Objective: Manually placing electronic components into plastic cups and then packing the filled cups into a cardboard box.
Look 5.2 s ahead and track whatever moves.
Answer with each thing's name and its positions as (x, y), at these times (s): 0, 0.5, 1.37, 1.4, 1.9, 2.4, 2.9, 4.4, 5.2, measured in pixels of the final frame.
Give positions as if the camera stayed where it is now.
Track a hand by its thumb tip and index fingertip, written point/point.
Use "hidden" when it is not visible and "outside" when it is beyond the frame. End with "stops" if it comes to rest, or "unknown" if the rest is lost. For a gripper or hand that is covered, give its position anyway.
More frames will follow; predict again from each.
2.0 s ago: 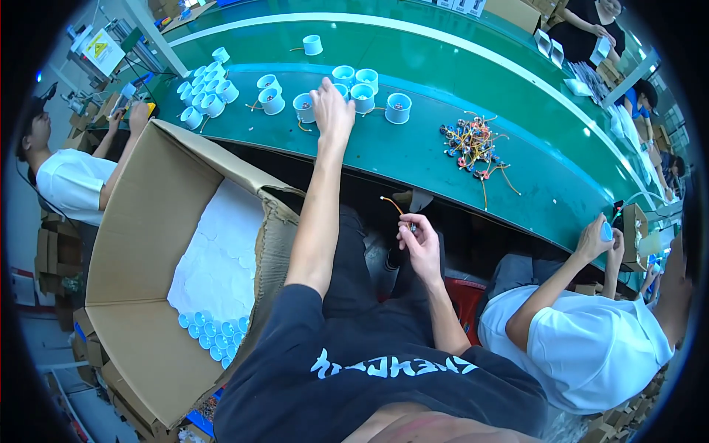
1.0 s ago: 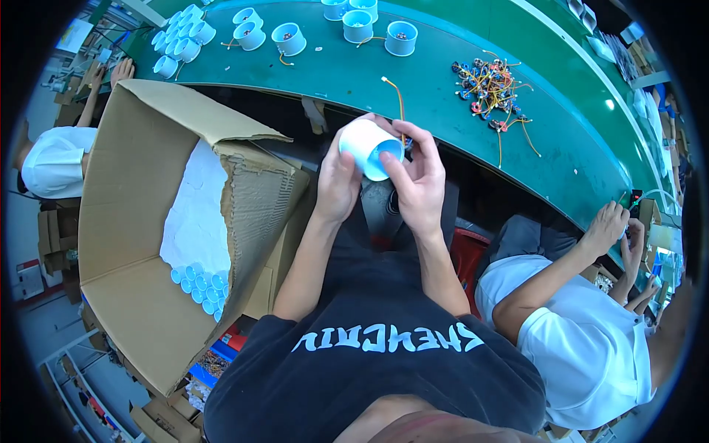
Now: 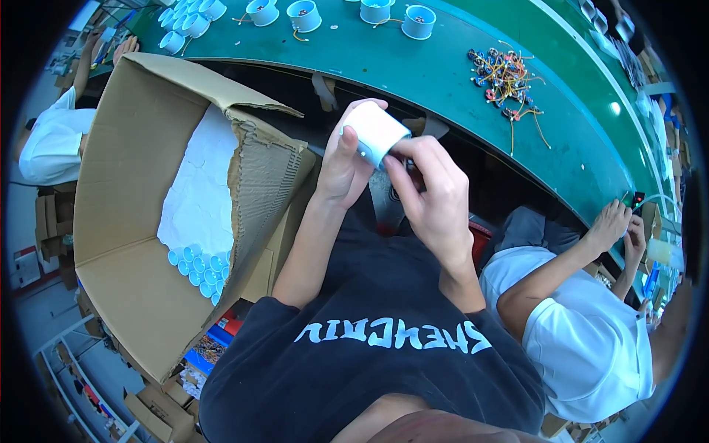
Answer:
light blue plastic cup: (374, 133) (362, 128) (371, 147) (371, 147) (366, 140) (370, 143) (367, 141) (400, 103) outside
small motor with orange wire: (407, 163) (398, 144) (391, 146) (390, 147) (383, 142) (385, 146) (380, 141) (400, 103) outside
left hand: (333, 127)/(378, 100) (324, 108)/(365, 84) (355, 99)/(406, 99) (356, 100)/(408, 102) (348, 102)/(400, 97) (362, 101)/(405, 111) (370, 100)/(400, 117) (390, 91)/(383, 84) outside
right hand: (390, 163)/(397, 150) (388, 143)/(404, 126) (409, 148)/(416, 130) (410, 150)/(416, 132) (406, 152)/(418, 136) (411, 152)/(417, 135) (403, 148)/(408, 139) (390, 114)/(412, 73) (388, 7)/(398, 5)

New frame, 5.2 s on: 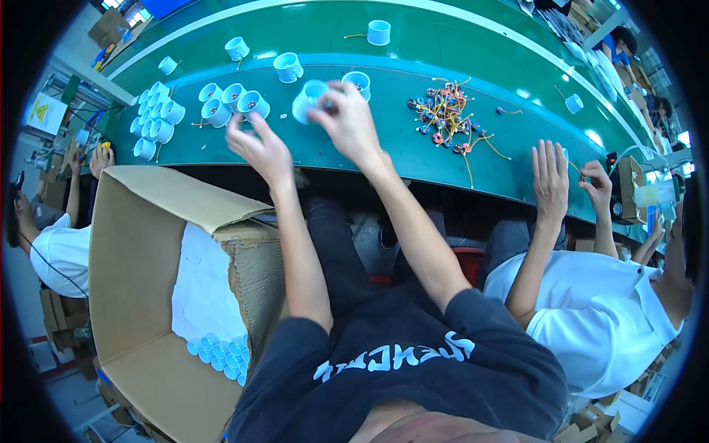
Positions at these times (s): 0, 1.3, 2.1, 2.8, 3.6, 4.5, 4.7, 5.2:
light blue plastic cup: (311, 102) (311, 220) (312, 232) (322, 239) (314, 241) (310, 250) stops
small motor with orange wire: hidden (435, 126) (358, 261) (336, 243) (327, 243) (320, 253) stops
left hand: (257, 114)/(242, 115) (278, 229)/(308, 206) (258, 237)/(303, 211) (271, 242)/(317, 213) (272, 235)/(309, 220) (280, 240)/(313, 244) stops
right hand: (311, 115)/(319, 109) (436, 136)/(430, 128) (345, 285)/(335, 268) (332, 267)/(331, 250) (325, 261)/(328, 250) (324, 275)/(328, 264) (328, 274)/(332, 262) (324, 271)/(322, 260)

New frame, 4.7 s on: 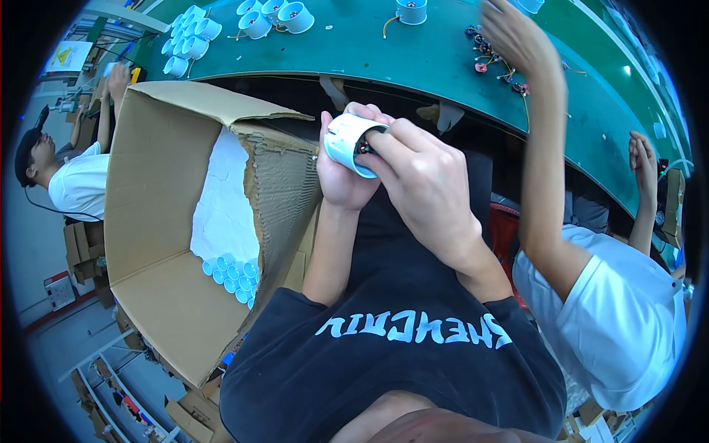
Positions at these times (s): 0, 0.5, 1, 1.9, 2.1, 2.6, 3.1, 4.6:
light blue plastic cup: (353, 144) (351, 146) (404, 129) (329, 48) (298, 26) stops
light blue plastic cup: outside outside outside outside outside (340, 53) (360, 136) (363, 120)
small motor with orange wire: (363, 146) (364, 148) (350, 105) (329, 49) (298, 25) (295, 18) stops
small motor with orange wire: hidden hidden hidden (472, 45) (472, 45) (472, 45) (491, 68) (377, 169)
left hand: (320, 113)/(362, 121) (315, 117)/(358, 122) (328, 104)/(363, 111) (306, 32)/(297, 39) (269, 12)/(262, 27) (304, 64)/(317, 48) (330, 133)/(364, 117) (302, 124)/(350, 102)
right hand: (368, 158)/(376, 141) (363, 158)/(363, 140) (379, 166)/(399, 102) (343, 43)/(339, 3) outside (343, 55)/(345, 39) (487, 69)/(493, 60) (376, 176)/(371, 160)

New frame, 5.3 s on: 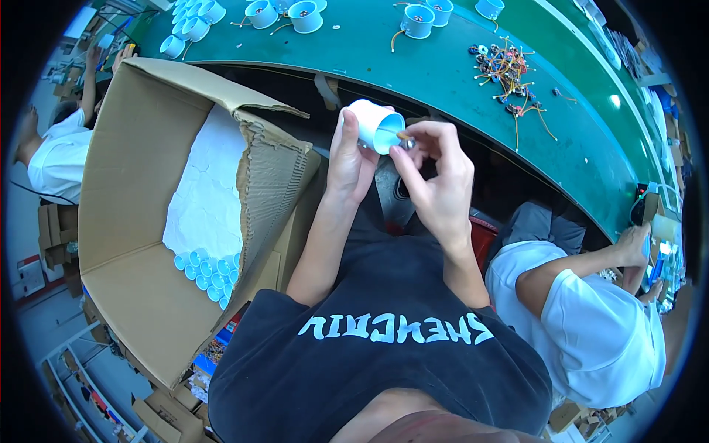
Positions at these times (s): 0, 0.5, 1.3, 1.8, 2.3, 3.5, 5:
light blue plastic cup: (374, 126) (368, 131) (367, 133) (369, 138) (368, 134) (361, 138) (360, 123)
small motor with orange wire: (407, 142) hidden hidden (386, 140) (387, 136) (380, 141) (370, 124)
left hand: (333, 112)/(375, 103) (311, 118)/(368, 94) (351, 104)/(393, 95) (350, 104)/(388, 111) (356, 100)/(397, 112) (348, 97)/(387, 114) (346, 91)/(385, 101)
right hand: (397, 150)/(401, 136) (386, 161)/(387, 144) (393, 140)/(399, 125) (391, 152)/(398, 135) (397, 147)/(401, 132) (386, 154)/(402, 134) (394, 149)/(409, 126)

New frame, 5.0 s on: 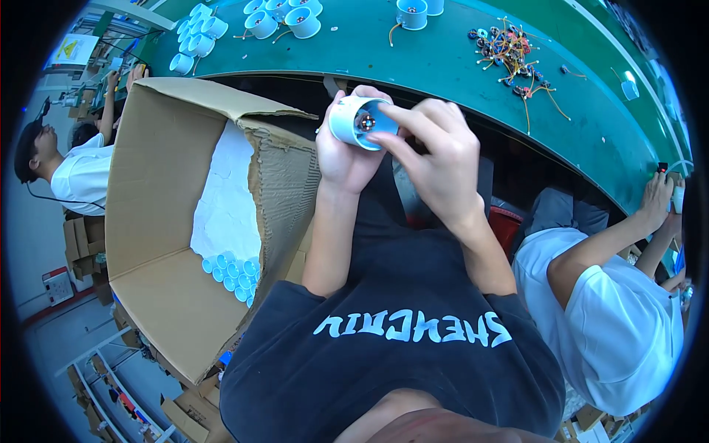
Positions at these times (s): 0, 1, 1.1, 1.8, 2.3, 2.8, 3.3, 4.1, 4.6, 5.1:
light blue plastic cup: (361, 122) (345, 16) (338, 14) (225, 51) stops
light blue plastic cup: (412, 13) (412, 13) (412, 13) (412, 13) (412, 13) (412, 13) (413, 12) (248, 23) stops
light blue plastic cup: (433, 6) (433, 6) (433, 6) (433, 6) (433, 6) (433, 6) outside (270, 11) stops
small motor with orange wire: (366, 122) (344, 17) (337, 15) hidden hidden (325, 9) (325, 9) (325, 9) (325, 9) hidden
bunch of light blue plastic cups: hidden hidden hidden (210, 300) (211, 283) (197, 259) (92, 207) (134, 217) (138, 219) (258, 16)
left hand: (334, 93)/(370, 98) (350, 115)/(350, 108) (352, 145)/(353, 137) (200, 284)/(193, 277) (216, 281)/(206, 274) (194, 267)/(188, 262) (91, 235)/(80, 224) (130, 226)/(119, 225) (132, 233)/(120, 230) (200, 30)/(197, 10)
right hand: (382, 144)/(392, 119) (334, 28)/outside (326, 28)/outside (322, 88)/(335, 68) (314, 88)/(325, 75) (331, 54)/(339, 49) (385, 12)/outside (222, 31)/outside (211, 61)/(217, 8) (305, 43)/(327, 22)

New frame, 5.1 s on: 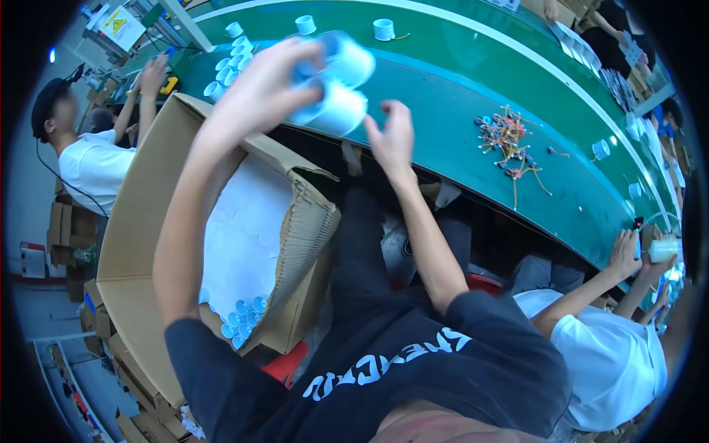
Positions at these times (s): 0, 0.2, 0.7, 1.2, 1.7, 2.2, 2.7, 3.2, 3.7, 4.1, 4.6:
bunch of light blue plastic cups: (332, 83) (399, 95) (422, 107) stops
bunch of light blue plastic cups: hidden hidden hidden (234, 331) (228, 320) (239, 323) (237, 321) (151, 207) (372, 100) (386, 91) (373, 101)
left hand: (315, 89)/(314, 69) (403, 100)/(406, 85) (401, 100)/(402, 84) (177, 284)/(174, 284) (221, 313)/(217, 309) (248, 314)/(234, 307) (239, 318)/(233, 306) (150, 219)/(149, 205) (374, 93)/(378, 87) (385, 94)/(390, 73) (173, 262)/(177, 262)
right hand: (364, 119)/(384, 106) (436, 192)/(442, 191) (434, 242)/(435, 240) (408, 260)/(410, 259) (397, 265)/(399, 263) (412, 261)/(414, 261) (411, 263)/(413, 263) (420, 243)/(421, 243) (440, 246)/(440, 245) (437, 244)/(438, 244) (405, 254)/(406, 253)

